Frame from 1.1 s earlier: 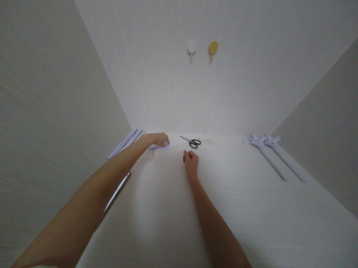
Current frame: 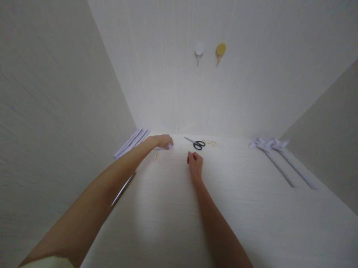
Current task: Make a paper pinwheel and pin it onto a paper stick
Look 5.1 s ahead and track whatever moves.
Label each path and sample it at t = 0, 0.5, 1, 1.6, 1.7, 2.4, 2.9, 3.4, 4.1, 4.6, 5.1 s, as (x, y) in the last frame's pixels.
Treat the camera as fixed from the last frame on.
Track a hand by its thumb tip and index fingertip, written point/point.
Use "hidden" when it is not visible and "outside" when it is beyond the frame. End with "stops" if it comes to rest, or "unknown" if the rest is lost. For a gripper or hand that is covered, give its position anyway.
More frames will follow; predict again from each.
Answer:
square sheet of pale lavender paper: (164, 146) (164, 146) (164, 146) (164, 146) (164, 146) (164, 146) (164, 146) (164, 146) (164, 146) (166, 143) (185, 155)
left hand: (168, 149)/(173, 147) (168, 147)/(171, 146) (167, 147)/(171, 146) (168, 143)/(169, 139) (169, 143)/(169, 139) (168, 150)/(170, 145) (169, 149)/(170, 145) (169, 150)/(170, 146) (173, 143)/(175, 140) (175, 139)/(174, 138) (175, 149)/(173, 155)

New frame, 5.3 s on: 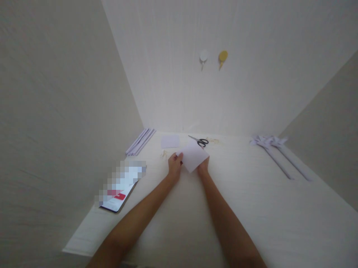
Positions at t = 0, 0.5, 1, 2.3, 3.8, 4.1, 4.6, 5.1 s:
square sheet of pale lavender paper: (193, 156) (192, 168) (197, 165) (206, 170) (204, 178) (205, 178) (200, 172) (198, 167)
left hand: (183, 153)/(182, 157) (187, 165)/(186, 166) (188, 170)/(192, 168) (199, 195)/(202, 180) (199, 197)/(205, 184) (199, 197)/(203, 188) (199, 193)/(197, 175) (195, 177)/(190, 178)
right hand: (200, 148)/(196, 154) (205, 172)/(205, 170) (211, 169)/(212, 162) (217, 166)/(217, 164) (207, 175)/(201, 162) (204, 175)/(202, 164) (207, 171)/(215, 179) (203, 172)/(208, 177)

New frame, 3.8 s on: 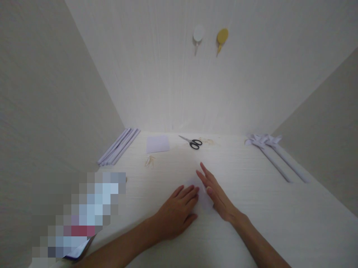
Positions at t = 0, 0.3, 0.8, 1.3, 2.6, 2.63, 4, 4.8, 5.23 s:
square sheet of pale lavender paper: (204, 197) (203, 194) (197, 186) (194, 181) (196, 184) (196, 184) (198, 207) (197, 212) (197, 212)
left hand: (196, 217)/(202, 198) (196, 218)/(201, 203) (196, 212)/(192, 187) (190, 192)/(184, 194) (195, 196)/(183, 201) (195, 197)/(183, 201) (195, 196)/(190, 202) (193, 199)/(189, 203) (194, 199)/(189, 204)
right hand: (205, 189)/(197, 172) (201, 187)/(198, 173) (204, 182)/(215, 191) (200, 185)/(207, 190) (204, 178)/(202, 180) (204, 177)/(203, 180) (197, 187)/(193, 185) (200, 182)/(198, 183) (200, 182)/(198, 183)

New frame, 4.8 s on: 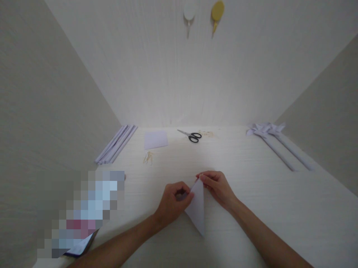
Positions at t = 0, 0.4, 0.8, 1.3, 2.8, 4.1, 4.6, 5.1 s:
square sheet of pale lavender paper: (197, 206) (197, 207) (196, 207) (196, 207) (197, 210) (199, 205) (203, 229) (194, 191)
left hand: (192, 193)/(188, 198) (193, 193)/(188, 199) (192, 194)/(188, 199) (192, 195)/(188, 200) (191, 197)/(188, 203) (194, 194)/(187, 199) (194, 192)/(188, 194) (179, 179)/(174, 190)
right hand: (199, 176)/(196, 177) (199, 176)/(197, 177) (199, 177)/(197, 178) (199, 176)/(197, 179) (197, 177)/(194, 183) (204, 179)/(201, 185) (190, 201)/(198, 208) (206, 192)/(212, 195)

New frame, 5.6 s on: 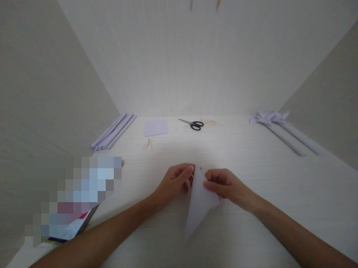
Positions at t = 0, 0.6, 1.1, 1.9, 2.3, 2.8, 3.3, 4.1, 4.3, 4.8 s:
square sheet of pale lavender paper: (201, 200) (197, 217) (199, 217) (198, 218) (197, 219) (196, 219) (195, 219) (194, 220) (197, 218) (201, 212)
left hand: (195, 167)/(201, 175) (198, 172)/(200, 183) (200, 175)/(203, 186) (200, 178)/(199, 184) (200, 179)/(200, 184) (197, 178)/(200, 184) (198, 177)/(197, 185) (200, 178)/(196, 185) (201, 178)/(197, 186) (205, 182)/(202, 193)
right hand: (203, 183)/(210, 188) (199, 196)/(206, 199) (196, 195)/(201, 201) (195, 196)/(207, 201) (195, 198)/(208, 202) (194, 197)/(206, 202) (193, 197)/(207, 202) (194, 196)/(207, 202) (196, 192)/(209, 198) (207, 172)/(213, 183)

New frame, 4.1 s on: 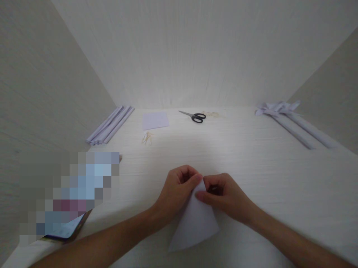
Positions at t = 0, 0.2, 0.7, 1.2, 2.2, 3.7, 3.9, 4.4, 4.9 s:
square sheet of pale lavender paper: (196, 219) (200, 218) (204, 211) (218, 186) (218, 171) (204, 170) stops
left hand: (203, 175)/(199, 182) (204, 175)/(199, 183) (208, 179)/(205, 191) (201, 175)/(189, 192) (196, 170)/(194, 178) (184, 153)/(194, 152) (180, 150)/(194, 150) (182, 150)/(196, 154) (180, 149)/(196, 156)
right hand: (196, 194)/(210, 200) (198, 190)/(213, 196) (210, 168)/(217, 180) (228, 153)/(233, 166) (233, 147)/(233, 156) (224, 151)/(213, 155) (227, 150)/(211, 155) (227, 149)/(212, 155) (224, 150)/(214, 157)

